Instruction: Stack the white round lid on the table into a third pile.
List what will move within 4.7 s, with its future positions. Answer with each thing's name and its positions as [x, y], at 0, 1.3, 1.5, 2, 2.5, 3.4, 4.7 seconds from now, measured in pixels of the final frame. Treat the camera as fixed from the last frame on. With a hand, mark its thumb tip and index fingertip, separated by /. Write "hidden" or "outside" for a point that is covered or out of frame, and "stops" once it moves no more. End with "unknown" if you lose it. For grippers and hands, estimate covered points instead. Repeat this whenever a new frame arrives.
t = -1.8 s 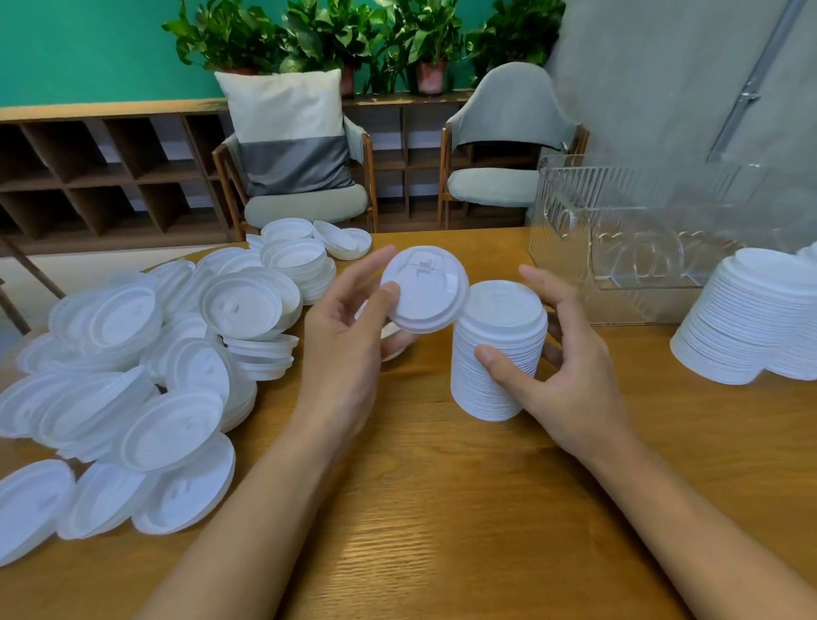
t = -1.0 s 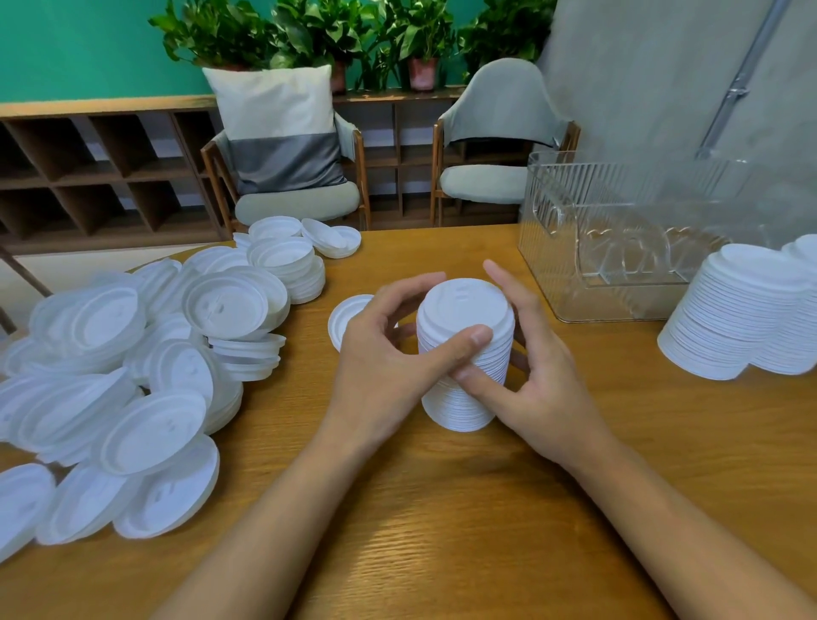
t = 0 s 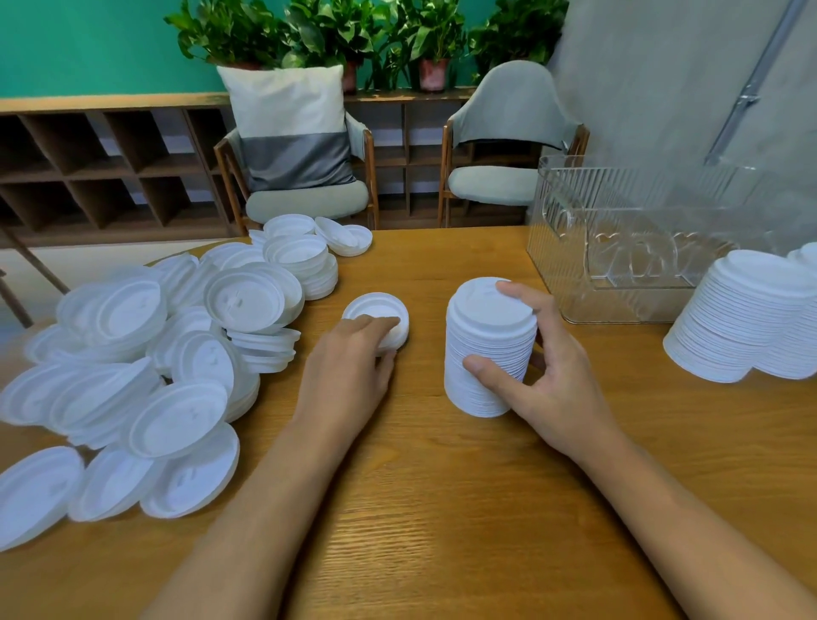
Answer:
tall stack of white lids: [488, 350] [479, 361] [472, 357] [470, 360] [484, 350] [499, 346] [471, 363]
white round lid: [377, 320] [451, 298] [474, 311] [479, 315] [490, 308] [509, 303] hidden
white round lid: hidden hidden hidden [383, 329] [383, 329] [418, 287] [477, 315]
left hand: [388, 354]/[394, 324] [415, 287]/[421, 268] [442, 290]/[453, 297] [485, 336]/[453, 288] [413, 318]/[411, 297] [388, 282]/[388, 261] [490, 327]/[462, 284]
right hand: [469, 365]/[497, 292] [467, 355]/[498, 264] [461, 361]/[484, 274] [460, 361]/[485, 277] [474, 359]/[495, 288] [488, 348]/[510, 283] [462, 365]/[502, 265]

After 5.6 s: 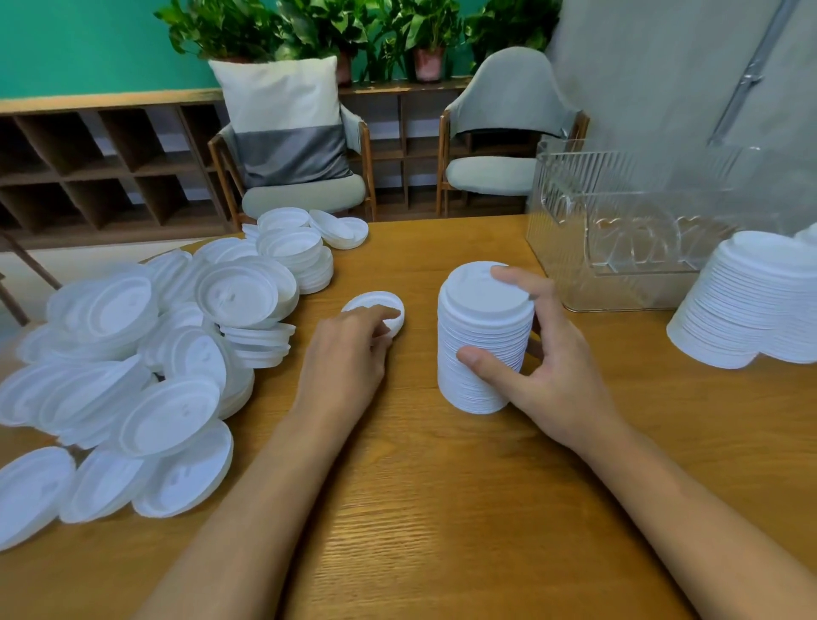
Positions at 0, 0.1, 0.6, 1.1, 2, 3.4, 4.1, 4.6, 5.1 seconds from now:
tall stack of white lids: [483, 340] [483, 340] [484, 339] [482, 346] [470, 353] [489, 338] [480, 347] [472, 343] [472, 344]
white round lid: [375, 316] [378, 313] [396, 286] [448, 280] [474, 301] [494, 288] hidden hidden hidden
white round lid: hidden hidden [386, 325] [386, 325] [386, 325] [400, 257] [457, 272] [479, 287] [477, 290]
left hand: [382, 338]/[394, 308] [384, 341]/[396, 315] [391, 292]/[382, 258] [421, 281]/[422, 249] [481, 326]/[468, 274] [394, 276]/[384, 265] [434, 286]/[423, 241] [482, 314]/[453, 250] [501, 301]/[473, 256]
right hand: [460, 355]/[493, 276] [466, 355]/[492, 277] [482, 340]/[498, 273] [476, 340]/[511, 243] [468, 350]/[491, 282] [471, 349]/[507, 270] [478, 334]/[524, 241] [473, 339]/[508, 249] [474, 341]/[494, 267]

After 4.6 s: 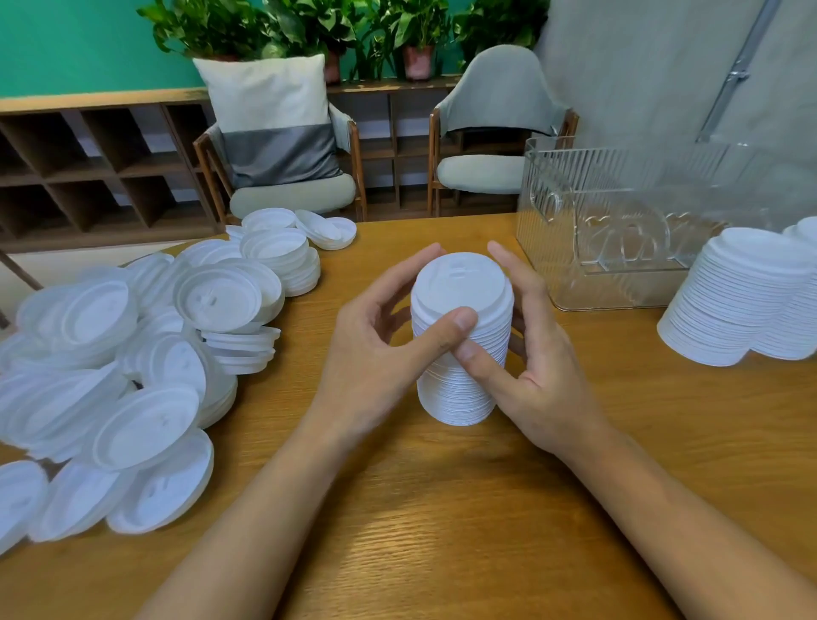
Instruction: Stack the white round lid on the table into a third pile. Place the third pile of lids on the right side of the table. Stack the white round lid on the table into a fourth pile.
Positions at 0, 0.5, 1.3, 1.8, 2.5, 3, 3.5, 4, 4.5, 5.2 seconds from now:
tall stack of white lids: [460, 345] [460, 346] [465, 345] [549, 323] [633, 290] stops
white round lid: [462, 289] [461, 292] [463, 296] [560, 273] [660, 237] stops
white round lid: [163, 484] [163, 484] [163, 484] [163, 484] [163, 484] [163, 484] [163, 484] [163, 484] [198, 487] [431, 435]
white round lid: [144, 427] [144, 427] [144, 427] [144, 427] [144, 427] [144, 427] [144, 427] [144, 427] [173, 420] [410, 332]
white round lid: [78, 501] [78, 501] [78, 501] [78, 501] [78, 501] [78, 501] [78, 501] [78, 501] [105, 500] [371, 426]
small bunch of white lids: hidden hidden hidden hidden hidden hidden hidden hidden [112, 477] [399, 377]
left hand: [468, 316]/[438, 250] [487, 303]/[459, 256] [488, 321]/[458, 266] [447, 370]/[460, 372] [450, 375]/[463, 382] [451, 377]/[465, 375] [282, 452]/[291, 423] outside [96, 496]/[82, 439] [349, 403]/[344, 377]
right hand: [459, 342]/[494, 249] [461, 343]/[481, 267] [433, 393]/[485, 276] [512, 366]/[604, 261] [602, 319]/[704, 242] [568, 365]/[609, 309] [307, 452]/[319, 378] [106, 488]/[128, 397] [155, 460]/[173, 433] [401, 382]/[408, 376]

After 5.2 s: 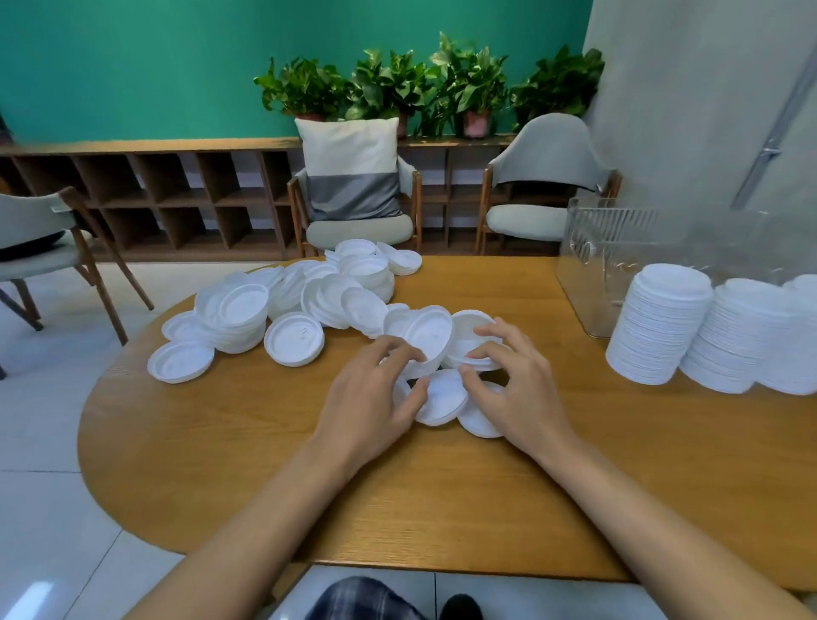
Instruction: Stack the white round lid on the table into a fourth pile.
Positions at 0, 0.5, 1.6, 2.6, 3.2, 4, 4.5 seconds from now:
white round lid: [483, 412] [497, 409] [497, 409] [543, 386] [537, 401] [528, 396] [528, 397]
white round lid: [472, 334] [517, 329] [500, 340] [540, 380] hidden hidden hidden
white round lid: [440, 396] [452, 388] [452, 388] [501, 353] [528, 380] stops
small bunch of white lids: [470, 354] [488, 334] stops
left hand: [426, 378]/[422, 361] [445, 342]/[444, 337] [489, 334]/[483, 305] [497, 363]/[496, 347] [537, 384]/[533, 355] [533, 405]/[526, 354] [533, 405]/[528, 357]
right hand: [462, 370]/[467, 367] [511, 330]/[511, 326] [492, 369]/[505, 302] [528, 404]/[537, 352] [526, 423]/[535, 353] [526, 424]/[535, 359] [528, 424]/[536, 361]

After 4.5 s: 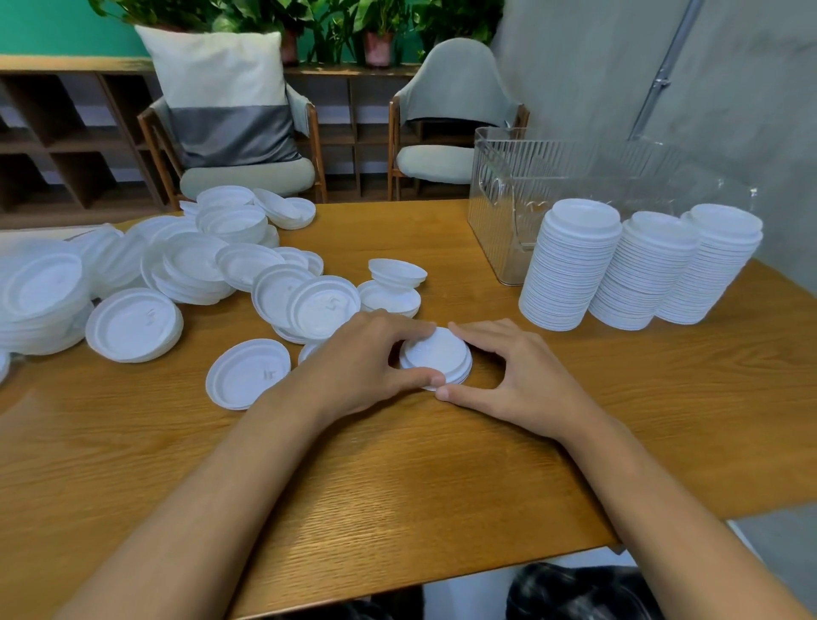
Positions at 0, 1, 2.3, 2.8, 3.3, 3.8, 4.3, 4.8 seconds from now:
white round lid: [437, 366] [400, 380] [387, 388] [388, 388] [372, 398] [370, 402] stops
white round lid: [435, 354] [399, 368] hidden hidden hidden hidden hidden hidden
white round lid: [319, 355] [334, 360] [393, 368] [393, 370] [380, 375] [374, 375] hidden hidden
white round lid: [248, 373] [248, 373] [248, 373] [248, 373] [252, 369] [292, 363] [348, 379] [352, 380]
left hand: [444, 373]/[436, 316] [346, 389]/[338, 380] [401, 391]/[392, 340] [401, 396]/[392, 348] [281, 411]/[265, 363] [290, 386]/[269, 338] [332, 368]/[340, 344] [376, 393]/[343, 357]
right hand: [439, 395]/[446, 320] [386, 401]/[393, 342] [381, 423]/[392, 325] [378, 417]/[398, 323] [361, 418]/[376, 334] [360, 424]/[371, 345] [362, 426]/[362, 341] [356, 427]/[366, 330]

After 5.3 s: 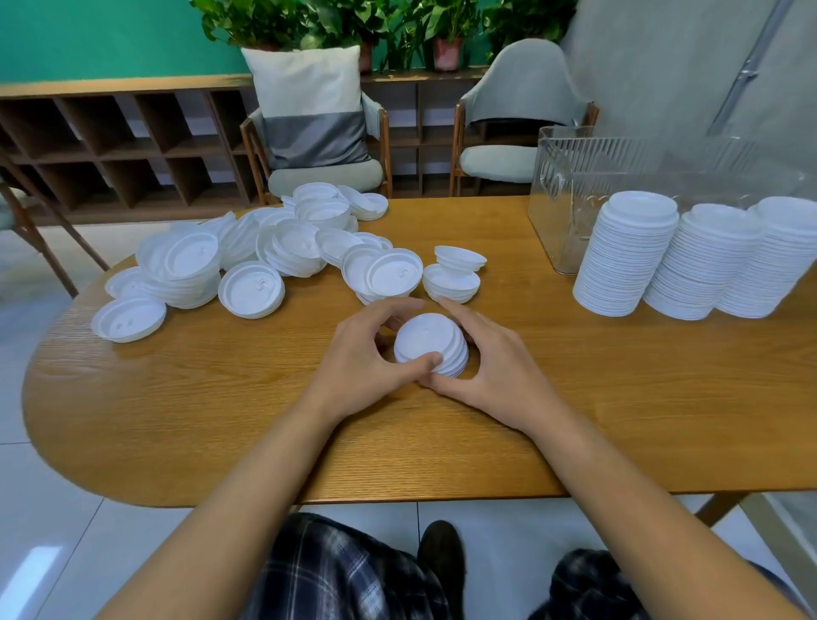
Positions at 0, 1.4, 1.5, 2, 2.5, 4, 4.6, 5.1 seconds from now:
white round lid: [435, 357] [445, 346] [444, 347] [444, 345] [446, 346] [443, 348] [454, 343] [454, 343]
white round lid: [428, 341] [443, 332] [444, 332] [443, 332] hidden hidden hidden hidden
white round lid: [393, 274] [396, 271] [396, 272] [400, 280] [440, 324] [443, 332] [453, 328] hidden
white round lid: [361, 267] [361, 267] [361, 267] [361, 267] [361, 267] [369, 269] [401, 285] [431, 305]
left hand: [435, 356]/[423, 306] [399, 308]/[400, 281] [394, 302]/[398, 274] [394, 305]/[392, 272] [435, 329]/[424, 309] [369, 307]/[375, 277] [381, 304]/[379, 296] [403, 321]/[416, 282]
right hand: [419, 375]/[437, 296] [427, 360]/[452, 298] [427, 361]/[451, 299] [424, 357]/[451, 302] [424, 359]/[453, 287] [427, 364]/[449, 298] [433, 360]/[458, 302] [433, 358]/[458, 276]

